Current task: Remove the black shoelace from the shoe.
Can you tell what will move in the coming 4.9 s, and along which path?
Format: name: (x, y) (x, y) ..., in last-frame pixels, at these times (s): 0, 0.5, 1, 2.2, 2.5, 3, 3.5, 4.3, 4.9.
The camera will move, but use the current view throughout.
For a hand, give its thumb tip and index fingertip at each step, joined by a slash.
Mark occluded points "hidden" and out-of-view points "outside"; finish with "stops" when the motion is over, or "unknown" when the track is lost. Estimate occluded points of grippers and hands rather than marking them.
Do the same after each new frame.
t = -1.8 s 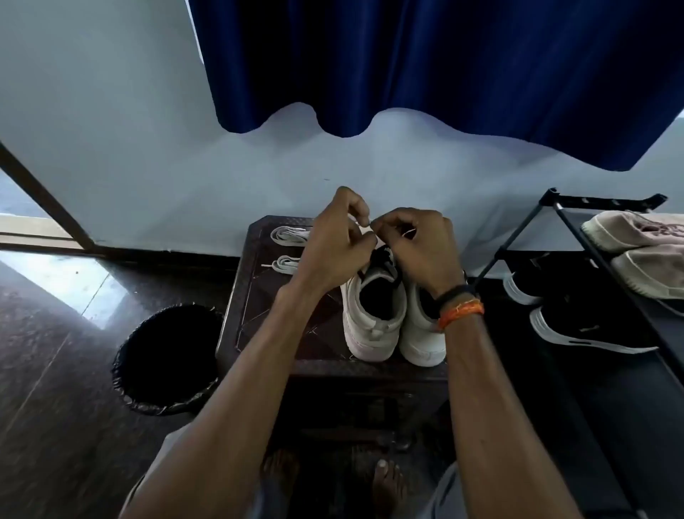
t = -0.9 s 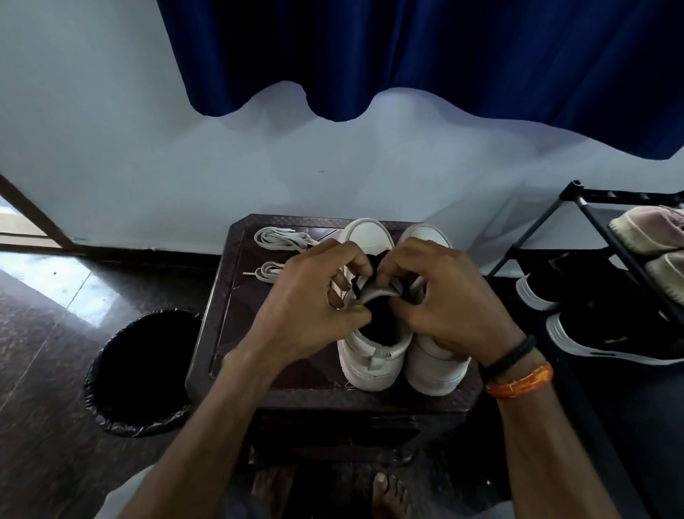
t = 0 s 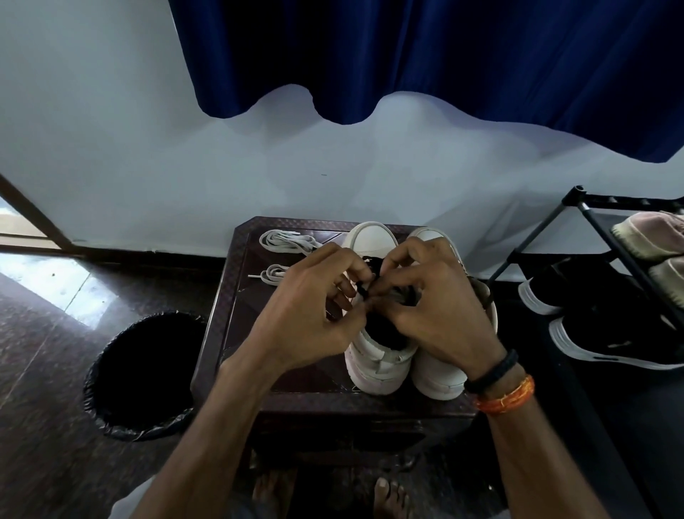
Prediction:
black shoelace: (371, 270) (372, 277) (383, 275) (352, 273) (369, 267) (388, 273) (384, 270) stops
left hand: (365, 303)/(370, 282) (368, 298)/(378, 269) (366, 295)/(377, 262) (329, 302)/(361, 231) (324, 259)/(336, 251) (384, 312)/(374, 295) (403, 322)/(407, 311) (409, 309)/(417, 299) (407, 296)/(402, 294)
right hand: (370, 299)/(366, 296) (378, 279)/(381, 283) (385, 254)/(391, 248) (364, 255)/(364, 274) (388, 265)/(388, 275) (400, 319)/(387, 310) (406, 291)/(402, 285) (409, 276)/(412, 265) (412, 271)/(420, 262)

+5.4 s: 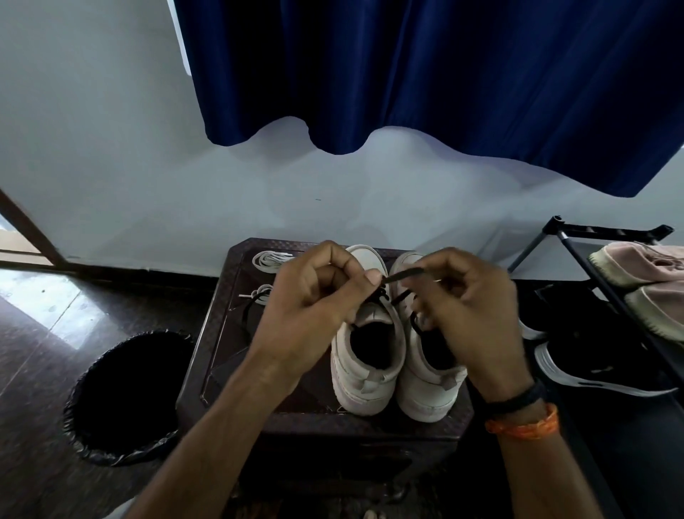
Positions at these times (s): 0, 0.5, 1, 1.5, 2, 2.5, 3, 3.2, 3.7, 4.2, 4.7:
black shoelace: (389, 284) (389, 292) (383, 290) (380, 287) (373, 285) (377, 283) (374, 286) (368, 285) (365, 288) (376, 285) (364, 285)
left hand: (375, 275)/(360, 287) (364, 281)/(375, 280) (365, 296)/(364, 293) (369, 318)/(371, 297) (360, 297)/(365, 286) (368, 294)/(379, 299) (372, 318)/(373, 302) (377, 315)/(377, 314) (334, 304)/(342, 285) (371, 302)/(381, 310) (292, 262)/(302, 254)
right hand: (410, 274)/(410, 275) (424, 296)/(415, 238) (476, 286)/(456, 273) (374, 325)/(397, 318) (391, 304)/(401, 319) (385, 310)/(403, 327) (388, 306)/(398, 319) (387, 305)/(397, 319) (387, 305)/(398, 323) stops

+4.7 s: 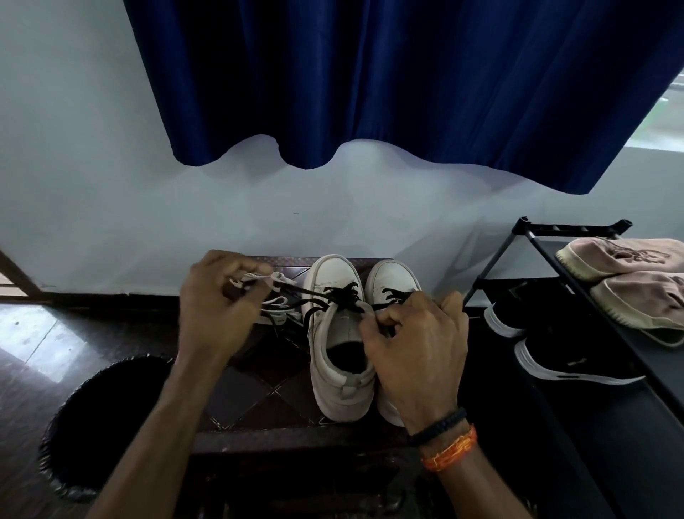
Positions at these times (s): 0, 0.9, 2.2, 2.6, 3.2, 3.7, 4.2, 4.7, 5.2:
left hand: (265, 277)/(273, 269) (270, 289)/(270, 288) (283, 297)/(271, 271) (337, 325)/(312, 329) (325, 320)/(307, 333) (320, 318)/(303, 332) (317, 320)/(302, 333) (323, 310)/(305, 332) (318, 309)/(309, 331)
right hand: (365, 314)/(376, 329) (366, 314)/(377, 329) (362, 313)/(372, 295) (349, 312)/(347, 311) (344, 307)/(341, 311) (351, 309)/(345, 289) (372, 294)/(378, 303) (343, 308)/(345, 315) (337, 321)/(337, 297)

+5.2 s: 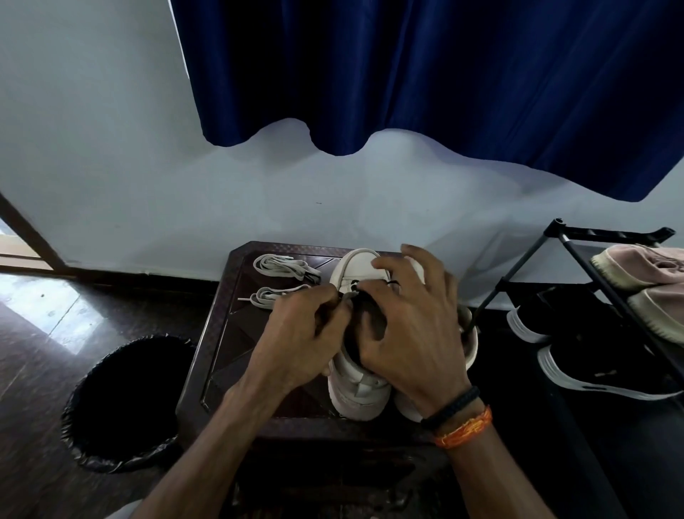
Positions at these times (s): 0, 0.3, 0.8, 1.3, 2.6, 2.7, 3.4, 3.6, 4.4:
black shoelace: (359, 288) (358, 288) (361, 286) (369, 290) (368, 291) (371, 291) (390, 295) (390, 295) (368, 289)
left hand: (346, 300)/(335, 322) (347, 302)/(333, 323) (345, 299)/(333, 324) (346, 299)/(332, 323) (350, 298)/(331, 319) (348, 302)/(334, 302) (363, 319)/(374, 300) (366, 325)/(368, 304) (359, 323)/(363, 309)
right hand: (365, 314)/(366, 289) (369, 302)/(368, 309) (363, 315)/(364, 298) (389, 296)/(398, 272) (409, 277)/(413, 287) (430, 260)/(430, 273) (476, 269)/(477, 233) (492, 280)/(501, 223) (387, 310)/(401, 327)

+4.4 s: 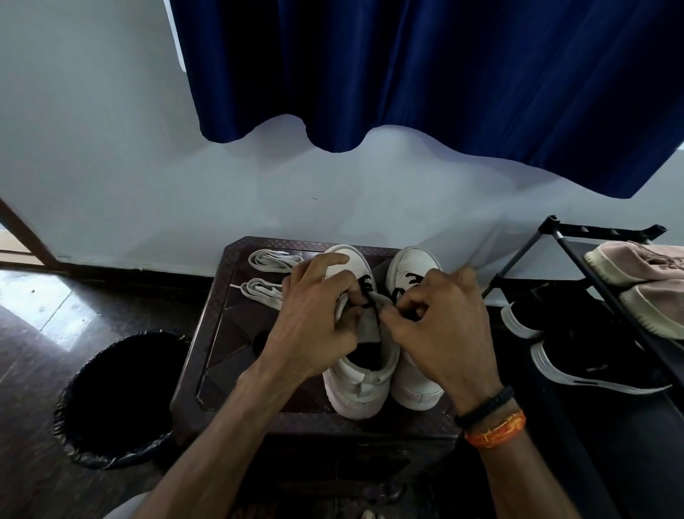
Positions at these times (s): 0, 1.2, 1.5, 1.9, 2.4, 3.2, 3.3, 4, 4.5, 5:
black shoelace: (364, 285) (350, 286) (352, 286) (365, 284) (361, 286) (366, 282) (367, 282) (351, 284) (362, 285) (359, 287)
left hand: (355, 318)/(359, 305) (362, 291)/(370, 279) (294, 264)/(300, 248) (362, 317)/(365, 304) (343, 283)/(343, 285) (362, 310)/(370, 300) (364, 309)/(370, 298) (272, 255)/(275, 250) (360, 308)/(371, 295) (348, 302)/(355, 302)

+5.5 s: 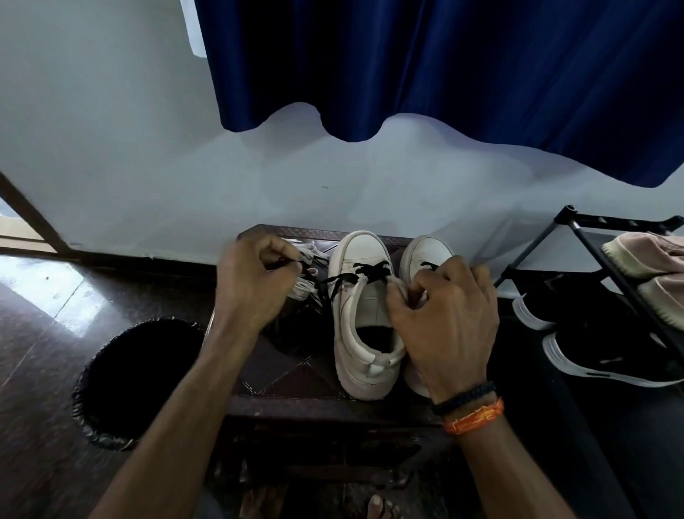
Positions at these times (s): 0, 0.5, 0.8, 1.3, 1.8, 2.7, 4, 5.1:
left hand: (299, 265)/(300, 259) (371, 298)/(348, 298) (356, 286)/(340, 302) (357, 285)/(343, 303) (357, 287)/(338, 306) (358, 283)/(337, 308) (357, 283)/(335, 308) (336, 277)/(317, 307)
right hand: (395, 283)/(417, 299) (379, 293)/(375, 284) (391, 274)/(400, 280) (376, 286)/(373, 281) (412, 263)/(419, 258) (377, 286)/(381, 282) (405, 269)/(402, 275) (424, 259)/(420, 265)

